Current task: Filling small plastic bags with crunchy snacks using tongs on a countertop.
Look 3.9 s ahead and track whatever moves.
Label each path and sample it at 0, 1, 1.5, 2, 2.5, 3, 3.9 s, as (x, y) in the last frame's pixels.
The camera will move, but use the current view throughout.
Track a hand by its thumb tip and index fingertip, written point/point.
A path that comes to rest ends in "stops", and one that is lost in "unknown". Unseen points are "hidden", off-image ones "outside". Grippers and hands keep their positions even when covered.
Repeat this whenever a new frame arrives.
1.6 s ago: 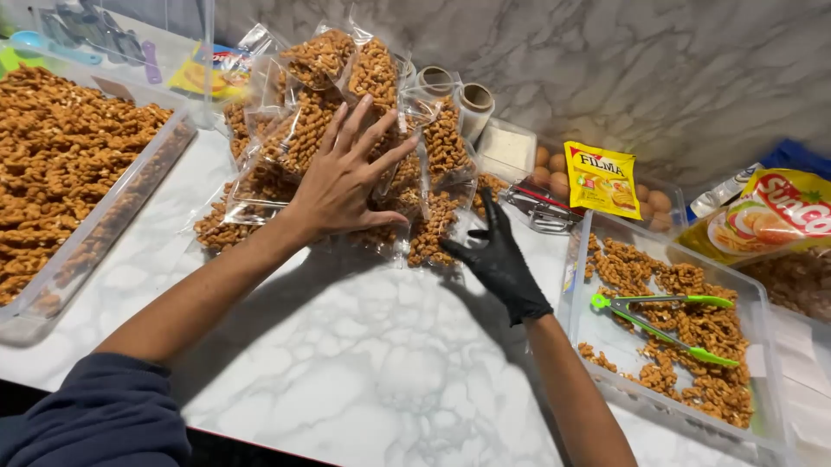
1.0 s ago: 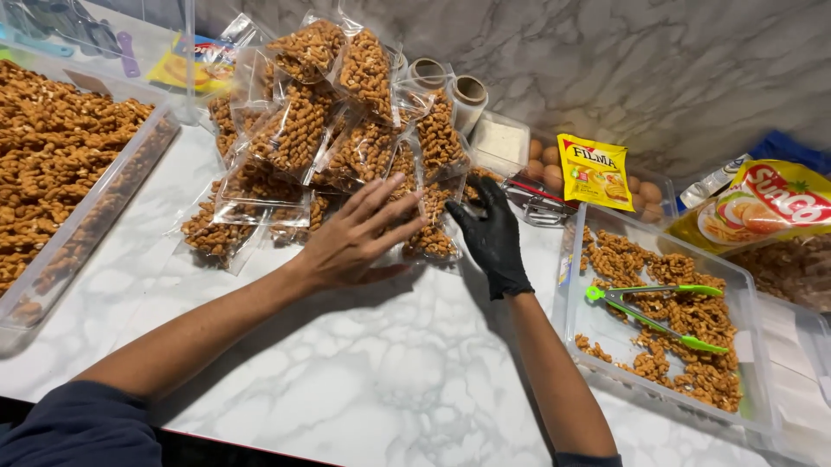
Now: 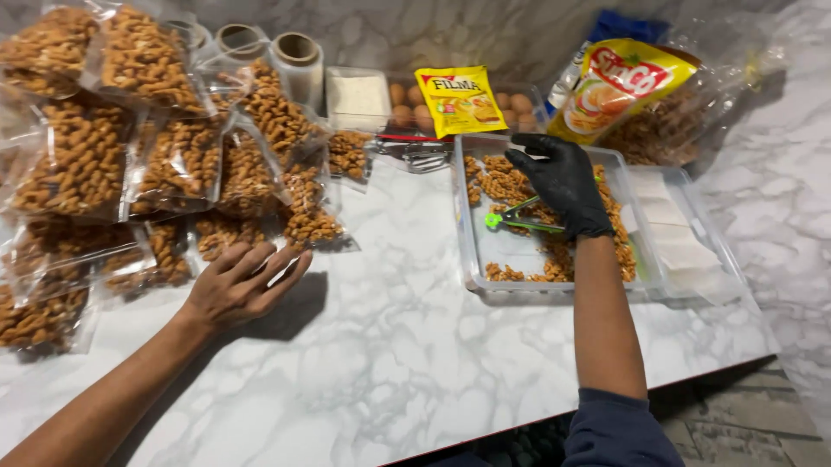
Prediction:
small clear plastic bag: hidden (654, 192) (663, 194) (713, 177) (671, 201) (754, 172) (479, 131)
left hand: (292, 263)/(296, 263) (439, 213)/(463, 198) (444, 222)/(463, 201) (447, 219)/(464, 200) (444, 222)/(461, 199) (447, 221)/(463, 198) (472, 137)/(474, 80)
right hand: (502, 157)/(510, 140) (643, 187)/(668, 188) (658, 184)/(680, 188) (733, 181)/(732, 183) (674, 213)/(689, 210) (748, 184)/(756, 185) (500, 155)/(506, 113)

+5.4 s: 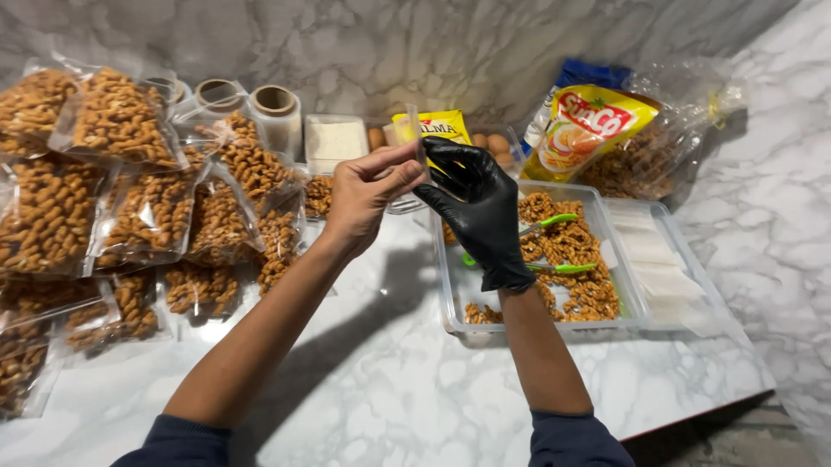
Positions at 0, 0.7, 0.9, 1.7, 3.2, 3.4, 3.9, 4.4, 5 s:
small clear plastic bag: (410, 162) (411, 145) (410, 146) (401, 153) (429, 199) (415, 201) (426, 220) (423, 204) (438, 219)
left hand: (425, 162)/(418, 141) (419, 165)/(414, 143) (423, 163)/(416, 142) (433, 195)/(432, 186) (426, 216)/(438, 136) (433, 217)/(448, 146) (448, 219)/(463, 200) (421, 192)/(442, 167) (448, 213)/(472, 199)
right hand: (410, 190)/(436, 147) (413, 189)/(437, 148) (416, 185)/(440, 146) (424, 179)/(432, 161) (461, 179)/(483, 165) (432, 197)/(418, 193) (405, 231)/(396, 215) (399, 256)/(404, 199) (402, 264)/(396, 206)

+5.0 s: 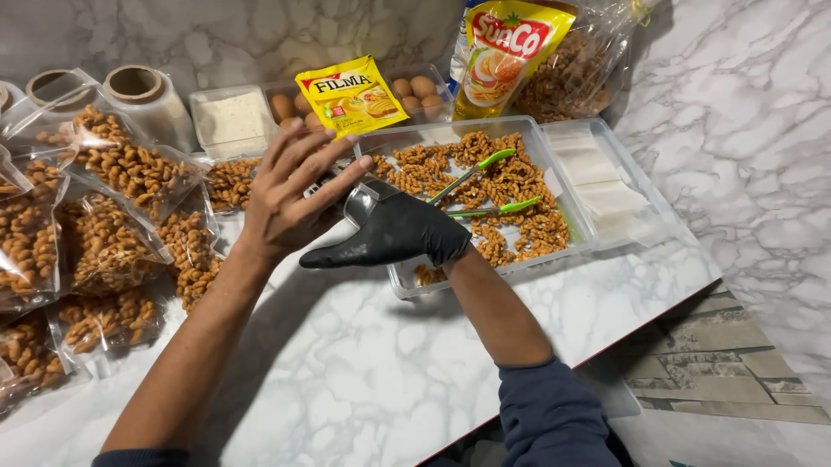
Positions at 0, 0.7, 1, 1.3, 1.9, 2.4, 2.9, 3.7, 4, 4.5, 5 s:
green and steel tongs: (461, 197) (461, 197) (461, 197) (455, 205) (486, 141) (432, 133) (527, 102) (413, 147) (504, 105) (447, 129) (483, 113)
small clear plastic bag: (340, 192) (359, 177) (360, 182) (355, 175) (346, 182) (343, 182) (338, 191) (342, 190) (337, 187) stops
left hand: (354, 183)/(372, 162) (321, 176)/(353, 134) (378, 218)/(382, 139) (364, 203)/(345, 129) (364, 230)/(334, 135) (362, 234)/(328, 133) (369, 233)/(341, 142) (357, 229)/(346, 134) (349, 228)/(336, 132) (342, 232)/(337, 130) (351, 230)/(336, 133)
right hand: (306, 252)/(292, 187) (364, 187)/(338, 165) (356, 199)/(334, 187) (427, 194)/(424, 157) (469, 153)/(479, 108) (408, 147)/(423, 113) (507, 102)/(528, 79) (394, 149)/(416, 113) (473, 102)/(504, 70) (430, 136)/(446, 110) (463, 110)/(481, 91)

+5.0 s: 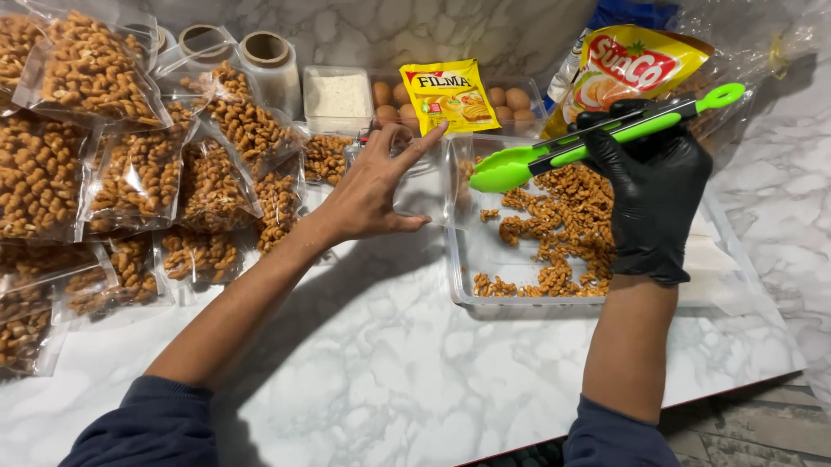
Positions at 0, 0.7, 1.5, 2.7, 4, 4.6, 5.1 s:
green and steel tongs: (608, 136) (506, 151) (511, 154) (486, 164) (524, 155) (637, 148) (527, 151)
small clear plastic bag: (422, 175) (428, 177) (435, 175) (425, 172) (411, 141) (423, 172) (442, 186)
small bunch of twisted brown snacks: hidden hidden hidden hidden (463, 169) (472, 166) (414, 180)
left hand: (427, 222)/(443, 127) (438, 220)/(443, 121) (428, 217)/(444, 132) (431, 213)/(421, 129) (418, 192)/(408, 110) (410, 213)/(422, 131) (426, 224)/(446, 143)
right hand: (584, 130)/(608, 113) (482, 151)/(509, 126) (479, 159)/(516, 128) (466, 175)/(499, 138) (508, 145)/(534, 133) (619, 145)/(652, 116) (516, 151)/(530, 133)

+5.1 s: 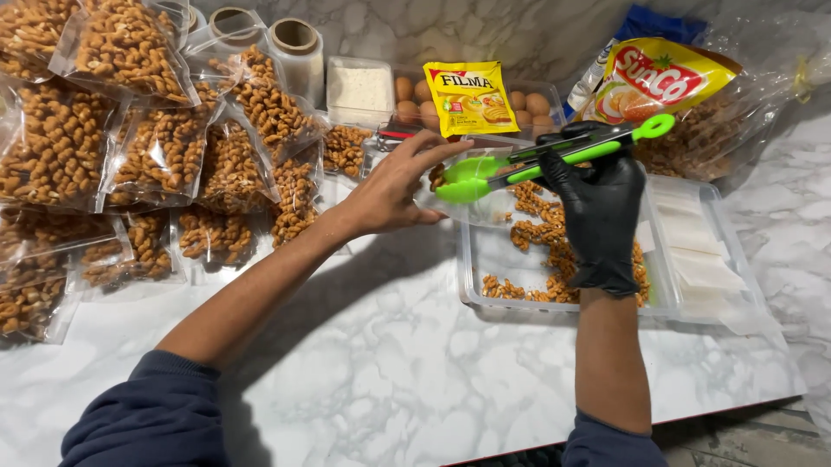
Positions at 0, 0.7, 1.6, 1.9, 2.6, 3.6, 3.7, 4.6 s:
green and steel tongs: (552, 156) (597, 155) (577, 179) (595, 172) (578, 174) (561, 205) (562, 205) (581, 202)
small clear plastic bag: (461, 185) (452, 159) (498, 157) (509, 143) (497, 149) (495, 156) (492, 157) (507, 173)
small bunch of twisted brown snacks: (440, 176) (419, 164) (465, 164) (467, 152) (458, 152) (462, 158) (459, 158) (467, 172)
left hand: (441, 222)/(469, 143) (446, 190)/(458, 117) (461, 169)/(415, 82) (436, 159)/(431, 133) (435, 162)/(418, 137) (433, 150)/(427, 149) stops
right hand: (540, 155)/(556, 138) (583, 137)/(615, 128) (548, 158)/(565, 147) (560, 146)/(588, 138) (538, 155)/(570, 139) (542, 156)/(552, 147) (533, 160)/(549, 150) (540, 185)/(561, 171)

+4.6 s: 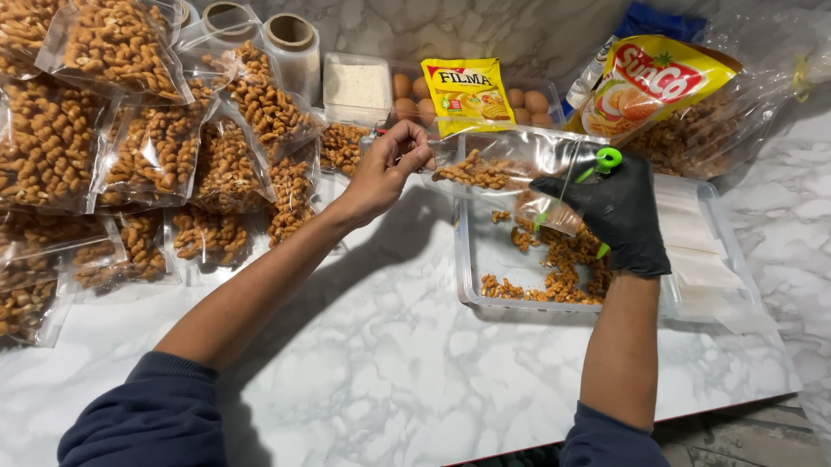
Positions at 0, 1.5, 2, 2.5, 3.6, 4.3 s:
green and steel tongs: (582, 201) (572, 206) (528, 215) (540, 165) (556, 164) (586, 154)
small clear plastic bag: (506, 171) (502, 172) (477, 185) (469, 191) (482, 219) (459, 185)
small bunch of twisted brown snacks: (467, 171) (466, 171) (442, 182) (429, 199) hidden (427, 193)
left hand: (429, 147)/(430, 149) (427, 139)/(419, 140) (490, 225)/(489, 132) (473, 236)/(480, 155) (483, 258)/(499, 193) (464, 237)/(473, 137)
right hand: (540, 184)/(562, 169) (526, 187)/(536, 171) (490, 204)/(497, 185) (538, 142)/(557, 110) (530, 178)/(569, 138) (573, 153)/(586, 134)

